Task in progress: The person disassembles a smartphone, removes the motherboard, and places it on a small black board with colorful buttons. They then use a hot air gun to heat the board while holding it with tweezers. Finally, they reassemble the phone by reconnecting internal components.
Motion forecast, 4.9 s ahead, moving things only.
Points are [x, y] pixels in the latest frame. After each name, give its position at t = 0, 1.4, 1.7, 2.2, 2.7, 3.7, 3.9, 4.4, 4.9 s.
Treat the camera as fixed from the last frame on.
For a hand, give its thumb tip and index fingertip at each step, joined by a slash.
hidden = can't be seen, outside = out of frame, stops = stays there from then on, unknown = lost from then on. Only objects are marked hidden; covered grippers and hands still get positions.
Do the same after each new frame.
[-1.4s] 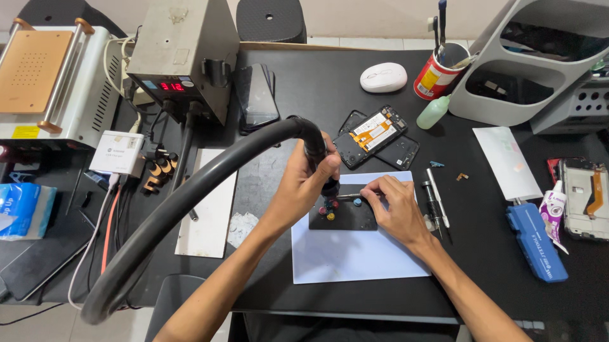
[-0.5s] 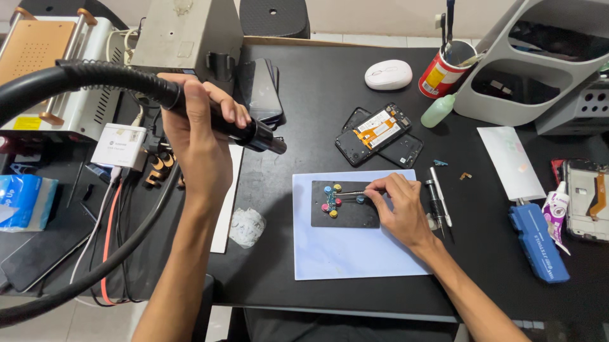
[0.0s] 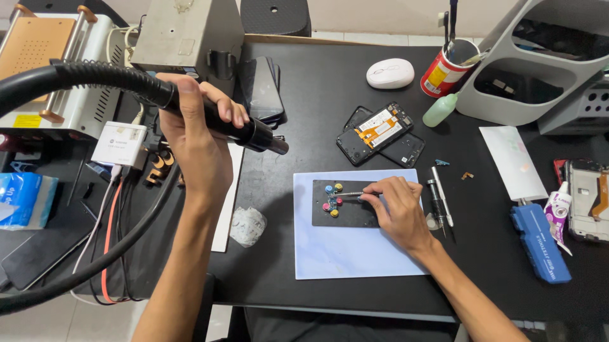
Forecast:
black hot air gun with hose: [233, 124] [204, 53] [205, 47] [216, 51] [214, 58] stops
metal tweezers: [358, 194] [361, 190] [361, 191] [360, 191] [358, 191] [334, 245] [267, 309] [223, 306] [226, 299]
left hand: [183, 83]/[201, 95] [173, 100]/[173, 75] [186, 111]/[184, 89] [213, 112]/[220, 99] [211, 136]/[248, 116] [159, 205]/[153, 198] [177, 256]/[174, 247] [154, 319]/[163, 280] [154, 304]/[164, 283]
right hand: [364, 198]/[370, 192] [368, 198]/[375, 191] [369, 199]/[374, 192] [368, 199]/[374, 192] [366, 200]/[372, 191] [327, 242]/[329, 227] [252, 288]/[241, 269] [215, 298]/[204, 274] [215, 290]/[213, 268]

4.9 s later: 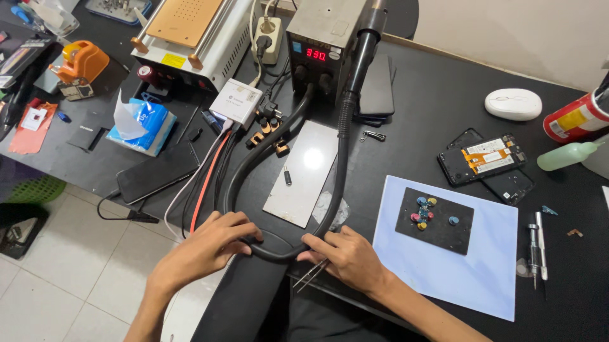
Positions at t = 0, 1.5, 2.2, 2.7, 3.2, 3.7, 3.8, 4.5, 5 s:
metal tweezers: [312, 274] [331, 281] [341, 290] [352, 284] [477, 236] [522, 217] [511, 218] [461, 217] [456, 217]
left hand: [248, 254]/[258, 239] [287, 195]/[291, 176] [356, 97]/[342, 102] [355, 112]/[346, 107] [366, 118]/[343, 91] [435, 252]/[443, 175] [425, 249]/[441, 179] [421, 241]/[432, 177] [419, 243]/[432, 178]
right hand: [303, 261]/[306, 240] [322, 261]/[321, 230] [330, 266]/[334, 238] [338, 257]/[342, 237] [453, 223]/[465, 208] [517, 223]/[520, 211] [509, 223]/[510, 212] [464, 232]/[466, 213] [460, 232]/[461, 213]

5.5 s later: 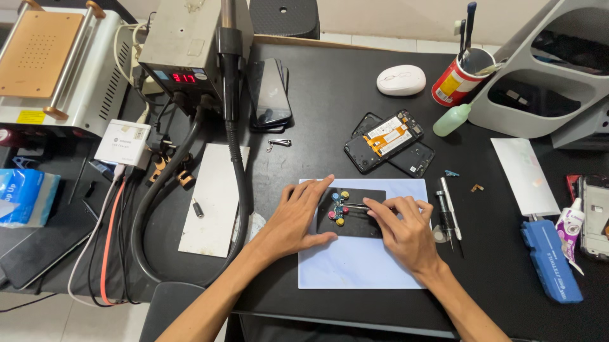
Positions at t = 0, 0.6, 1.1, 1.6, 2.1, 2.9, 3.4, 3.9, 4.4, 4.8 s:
metal tweezers: [364, 207] [375, 199] [387, 194] [442, 210] [457, 208] [383, 205] [362, 208] [365, 211] [376, 205] [361, 212]
small black board with colorful buttons: [351, 212] [351, 213] [355, 212] [381, 246] [391, 252] [358, 216] [352, 213] stops
left hand: [335, 241]/[329, 176] [332, 243]/[329, 182] [339, 243]/[340, 184] [352, 286]/[333, 208] [365, 305]/[350, 213] [338, 245]/[344, 188] [334, 241]/[337, 186] [334, 242]/[338, 187] [334, 242]/[338, 192] [331, 245]/[332, 200]
right hand: [371, 217]/[367, 201] [384, 207]/[382, 195] [398, 192]/[391, 204] [454, 222]/[431, 241] [469, 218]/[442, 241] [388, 212]/[390, 212] [379, 225]/[374, 206] [382, 226]/[370, 205] [386, 213]/[388, 209] [356, 249]/[367, 210]

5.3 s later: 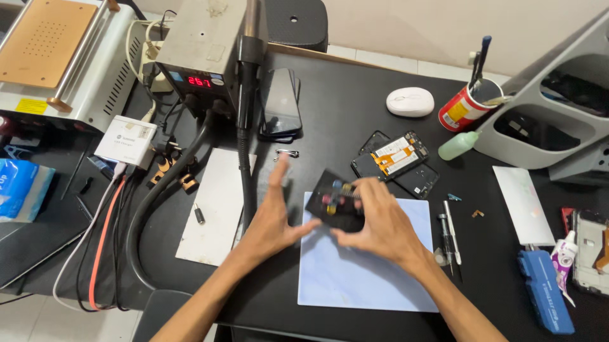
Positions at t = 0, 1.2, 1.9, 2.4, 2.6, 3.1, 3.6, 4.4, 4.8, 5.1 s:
metal tweezers: [348, 198] [326, 100] [421, 196] [472, 208] [477, 213] [476, 222] stops
small black board with colorful buttons: [340, 201] [315, 118] [325, 127] stops
opened smartphone with orange flex cable: [391, 160] [391, 160] [391, 160] [385, 153] [382, 151] [388, 148] [379, 231] [376, 242] stops
black and silver precision screwdriver: [446, 240] [446, 240] [446, 240] [446, 240] [446, 240] [445, 233] [454, 220] [440, 231] stops
left hand: [317, 224]/[282, 158] [313, 214]/[298, 166] [323, 224]/[326, 189] [388, 184]/[388, 154] [398, 170]/[397, 137] [396, 169]/[407, 130] [378, 260]/[399, 209] [335, 232]/[318, 198] [322, 229]/[316, 200] [318, 215]/[318, 194]
right hand: [335, 235]/[354, 191] [301, 129]/[332, 120] [418, 199]/[423, 190] [470, 220]/[481, 208] [472, 220]/[487, 206] [438, 238]/[451, 219] [453, 230]/[461, 215] [437, 234]/[442, 227] [430, 238]/[436, 229] [433, 238]/[438, 230]

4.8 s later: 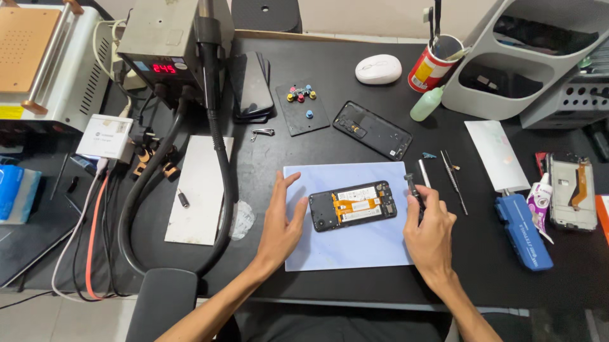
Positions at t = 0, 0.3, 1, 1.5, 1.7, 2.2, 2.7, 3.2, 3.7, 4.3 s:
black and silver precision screwdriver: [415, 194] [419, 193] [379, 175] [349, 198] [346, 198] [336, 194] [338, 196] [337, 203] [329, 208] [327, 205]
left hand: [305, 200]/[298, 174] [302, 189]/[300, 169] [326, 230]/[320, 185] [326, 228]/[319, 183] [325, 227]/[318, 182] [331, 221]/[329, 190] [334, 219]/[327, 183] [333, 222]/[327, 190] [330, 240]/[327, 193] [332, 252]/[320, 191]
right hand: [409, 200]/[415, 190] [412, 199]/[418, 191] [367, 182]/[383, 167] [346, 207]/[360, 191] [342, 206]/[355, 192] [328, 202]/[342, 186] [337, 198]/[339, 191] [339, 209]/[344, 198] [329, 223]/[334, 204] [331, 227]/[341, 205]

